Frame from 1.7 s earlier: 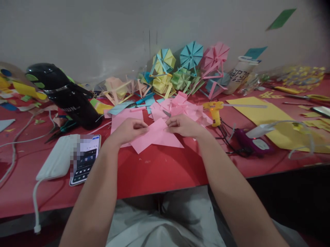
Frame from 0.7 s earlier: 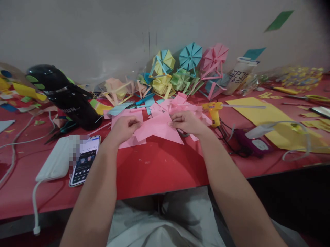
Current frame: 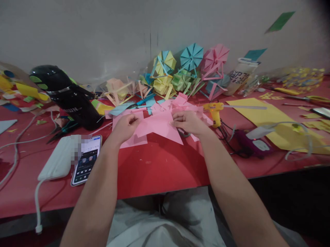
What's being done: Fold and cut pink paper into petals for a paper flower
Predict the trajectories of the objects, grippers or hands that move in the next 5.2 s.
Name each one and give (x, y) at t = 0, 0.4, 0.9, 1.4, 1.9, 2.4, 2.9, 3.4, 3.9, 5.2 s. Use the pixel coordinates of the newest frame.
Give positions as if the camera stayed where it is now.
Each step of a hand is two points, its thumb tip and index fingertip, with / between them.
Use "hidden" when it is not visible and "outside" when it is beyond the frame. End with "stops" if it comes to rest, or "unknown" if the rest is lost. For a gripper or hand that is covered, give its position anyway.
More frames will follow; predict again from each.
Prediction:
pink paper sheet: (158, 127) (163, 137) (169, 148) (155, 138) (160, 134) (161, 133) (167, 121) (154, 125) (156, 128) (155, 135)
left hand: (139, 120)/(139, 125) (145, 124)/(146, 127) (155, 131)/(157, 134) (137, 123)/(137, 126) (143, 122)/(143, 125) (144, 125)/(144, 127) (134, 121)/(133, 123) (151, 128)/(157, 107) (141, 128)/(147, 124) (148, 131)/(152, 123)
right hand: (166, 125)/(176, 124) (164, 124)/(163, 124) (160, 132)/(160, 134) (169, 129)/(172, 132) (161, 123)/(160, 127) (161, 122)/(156, 124) (175, 110)/(172, 113) (158, 120)/(160, 116) (164, 121)/(166, 125) (162, 126)/(158, 120)

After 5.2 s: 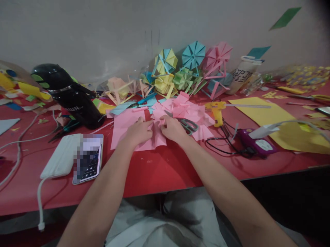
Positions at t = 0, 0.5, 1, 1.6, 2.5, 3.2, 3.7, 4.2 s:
pink paper sheet: (156, 134) (155, 133) (155, 134) (155, 134) (155, 134) (156, 135) (156, 130) (157, 127)
left hand: (149, 130)/(153, 122) (149, 130)/(153, 121) (149, 130)/(153, 121) (149, 130)/(152, 121) (148, 130)/(152, 122) (150, 129)/(153, 125) (149, 125)/(149, 130) (149, 124)/(149, 129)
right hand: (163, 125)/(159, 119) (161, 122)/(159, 119) (163, 124)/(160, 120) (162, 123)/(160, 121) (163, 127)/(162, 123) (163, 128)/(164, 126) stops

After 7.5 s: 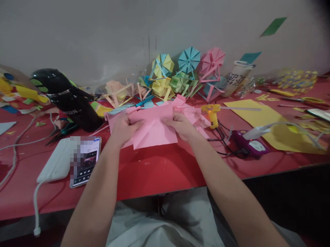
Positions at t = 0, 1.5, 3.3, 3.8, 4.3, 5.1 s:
pink paper sheet: (153, 127) (156, 131) (156, 123) (161, 126) (161, 124) (160, 120)
left hand: (146, 122)/(144, 119) (159, 126)/(153, 121) (149, 121)/(150, 119) unknown

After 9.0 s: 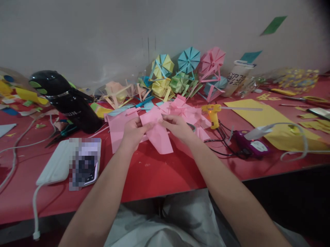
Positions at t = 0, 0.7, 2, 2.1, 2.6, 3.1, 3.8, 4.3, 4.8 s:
pink paper sheet: (157, 130) (160, 136) (157, 135) (158, 135) (159, 135) (161, 130) (163, 124) (164, 121) (161, 117)
left hand: (157, 123)/(152, 119) (158, 123)/(153, 116) (158, 122)/(153, 116) (156, 119)/(151, 117) (149, 113)/(147, 122) (157, 118)/(150, 126) (161, 123)/(155, 123) (162, 127)/(156, 132) (152, 121)/(150, 127)
right hand: (156, 121)/(164, 127) (159, 118)/(164, 125) (160, 117)/(164, 127) (160, 117)/(165, 127) (161, 115)/(168, 127) (166, 109)/(171, 123) (173, 105)/(175, 119) (176, 103)/(180, 116) (175, 103)/(175, 113)

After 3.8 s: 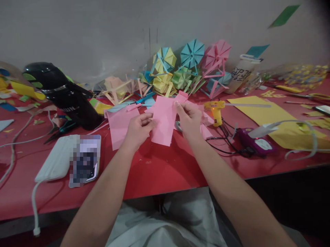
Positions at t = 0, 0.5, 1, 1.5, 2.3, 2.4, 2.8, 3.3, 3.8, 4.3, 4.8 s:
pink paper sheet: (164, 121) (165, 117) (162, 113) (154, 133) (148, 133) (142, 131) (152, 128) (152, 130) (158, 118) (151, 112) (150, 114)
left hand: (162, 120)/(156, 119) (163, 123)/(156, 129) (153, 118)/(150, 123) (150, 124)/(150, 126) (142, 122)/(143, 124) (137, 120)/(138, 122) (146, 120)/(147, 122) (149, 123)/(151, 124) (134, 119)/(135, 121) (152, 113)/(147, 120) (151, 115)/(147, 120)
right hand: (175, 100)/(177, 115) (179, 98)/(182, 113) (177, 99)/(177, 109) (161, 128)/(161, 123) (167, 128)/(169, 132) (170, 126)/(172, 131) (162, 120)/(162, 123) (159, 122)/(156, 126) (173, 110)/(170, 114) (162, 116)/(163, 112) (156, 121)/(157, 109)

